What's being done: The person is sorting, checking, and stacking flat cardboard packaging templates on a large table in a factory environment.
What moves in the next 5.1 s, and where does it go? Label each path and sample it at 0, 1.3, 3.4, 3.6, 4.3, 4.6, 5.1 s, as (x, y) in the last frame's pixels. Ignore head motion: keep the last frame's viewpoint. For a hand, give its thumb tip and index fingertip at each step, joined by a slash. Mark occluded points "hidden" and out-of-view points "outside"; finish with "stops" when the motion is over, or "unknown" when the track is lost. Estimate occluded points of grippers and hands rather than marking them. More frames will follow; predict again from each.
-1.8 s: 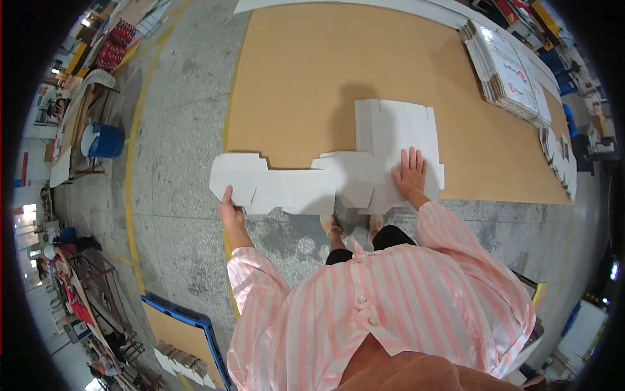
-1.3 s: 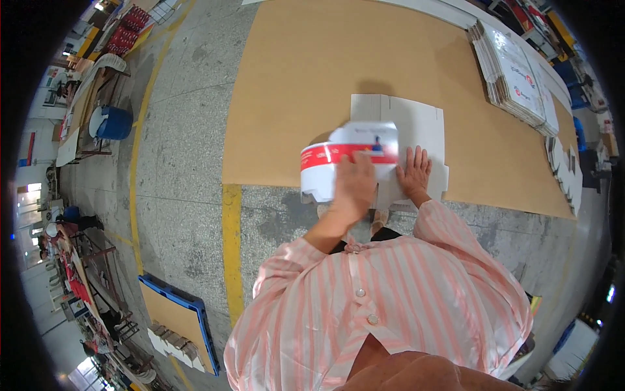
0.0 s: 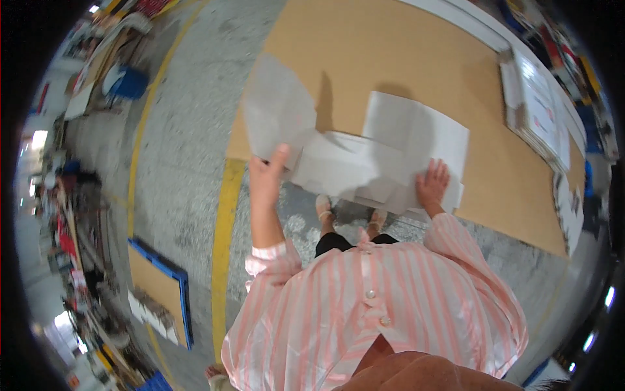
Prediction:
stack of white die-cut cardboard templates with red stripe: (369, 159) (404, 159) (381, 162) (423, 167) (380, 166) (377, 167) (365, 164)
left hand: (280, 146)/(280, 136) (402, 195)/(407, 176) (291, 151)/(279, 144) (414, 197)/(421, 177) (265, 160)/(265, 157) (265, 162)/(263, 160) (262, 163)/(263, 163)
right hand: (419, 176)/(434, 160) (405, 184)/(413, 169) (425, 183)/(438, 166) unknown

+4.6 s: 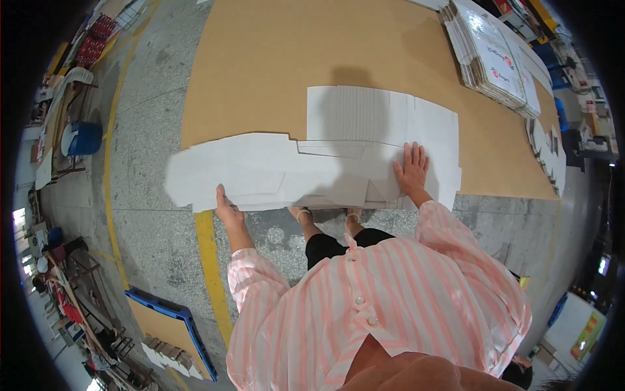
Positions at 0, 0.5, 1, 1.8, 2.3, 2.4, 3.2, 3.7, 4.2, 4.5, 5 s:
stack of white die-cut cardboard templates with red stripe: (337, 162) (323, 164) (310, 160) (330, 161) (328, 161) (328, 162) (329, 163) (312, 161) (327, 162) stops
left hand: (223, 189)/(221, 186) (221, 189)/(223, 188) (191, 199)/(196, 194) (187, 189)/(199, 193) (198, 188)/(202, 201) (194, 189)/(201, 199) (191, 189)/(192, 186) (184, 210)/(191, 198) (215, 195)/(215, 194) (221, 192)/(216, 191) (212, 194)/(215, 193)

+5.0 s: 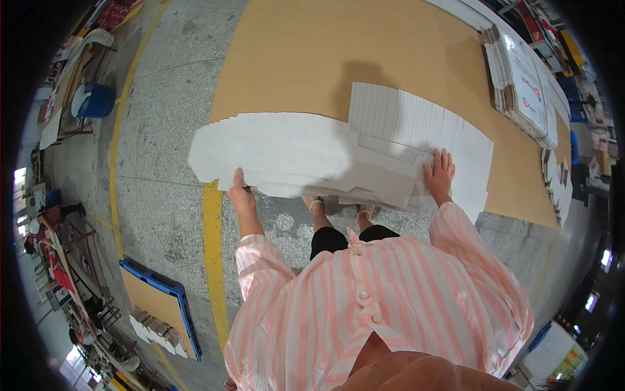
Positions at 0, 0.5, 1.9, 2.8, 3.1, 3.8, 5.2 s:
stack of white die-cut cardboard templates with red stripe: (361, 156) (346, 150) (328, 154) (324, 141) (323, 139) (360, 161) (353, 163)
left hand: (236, 173)/(238, 172) (203, 156)/(207, 156) (251, 184)/(248, 184) (254, 183)/(248, 183) (253, 183)/(248, 183) (236, 161)/(233, 160) (233, 177)/(252, 175)

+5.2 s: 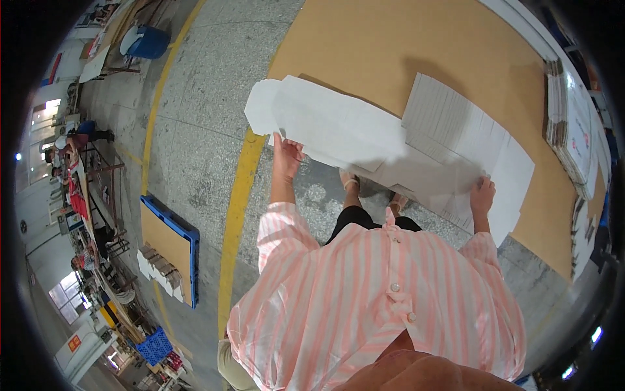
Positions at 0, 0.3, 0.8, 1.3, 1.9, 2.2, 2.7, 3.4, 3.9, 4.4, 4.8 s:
stack of white die-cut cardboard templates with red stripe: (400, 149) (404, 152) (426, 155) (455, 160) (430, 155) (429, 154) (428, 154) (422, 151) (420, 152) (428, 154) (433, 157)
left hand: (279, 132)/(298, 135) (288, 151)/(300, 141) (349, 151)/(341, 143) (472, 217)/(488, 200) (338, 147)/(337, 140) (347, 147)/(339, 142) (335, 141)/(339, 140) (285, 112)/(288, 112) (288, 118)/(286, 116) (342, 147)/(340, 141) (344, 148)/(341, 145)
right hand: (476, 185)/(482, 178) (477, 184)/(483, 178) (476, 180)/(484, 172) (487, 204)/(493, 191) (475, 181)/(490, 171) (479, 184)/(493, 174) unknown

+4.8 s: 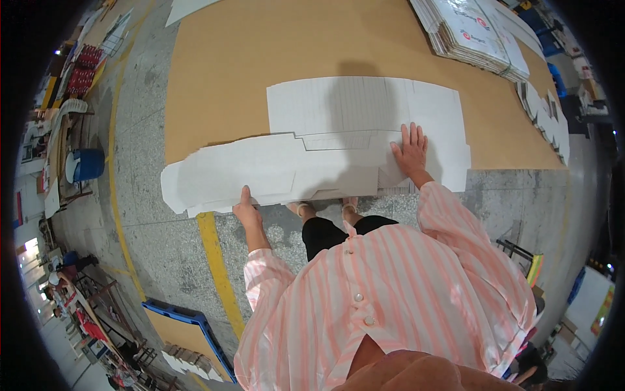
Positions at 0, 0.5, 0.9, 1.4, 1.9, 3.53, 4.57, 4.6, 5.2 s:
stack of white die-cut cardboard templates with red stripe: (327, 149) (324, 147) (307, 157) (308, 156) (314, 154) (353, 146) stops
left hand: (246, 188)/(246, 187) (251, 183)/(259, 194) (240, 188)/(245, 182) (237, 190)/(246, 178) (236, 197)/(224, 205) (282, 180)/(284, 179) (286, 181)/(286, 178) (285, 179)/(287, 176) (290, 180)/(287, 179)

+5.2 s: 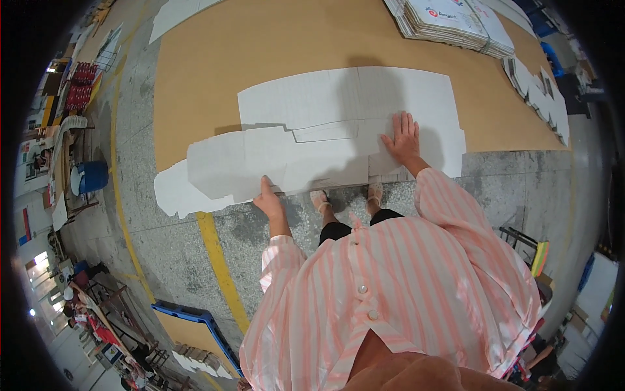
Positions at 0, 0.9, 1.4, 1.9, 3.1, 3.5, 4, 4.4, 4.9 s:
stack of white die-cut cardboard templates with red stripe: (324, 139) (325, 139) (326, 138) (325, 138) (305, 143) (303, 143) (329, 136) (333, 134) (312, 141)
left hand: (265, 178)/(264, 178) (269, 178)/(267, 177) (272, 177)/(270, 176) (265, 177)/(265, 175) (260, 176)/(265, 170) (263, 179)/(253, 184) (272, 166)/(272, 166) (268, 166)/(269, 165) (260, 154)/(259, 157)

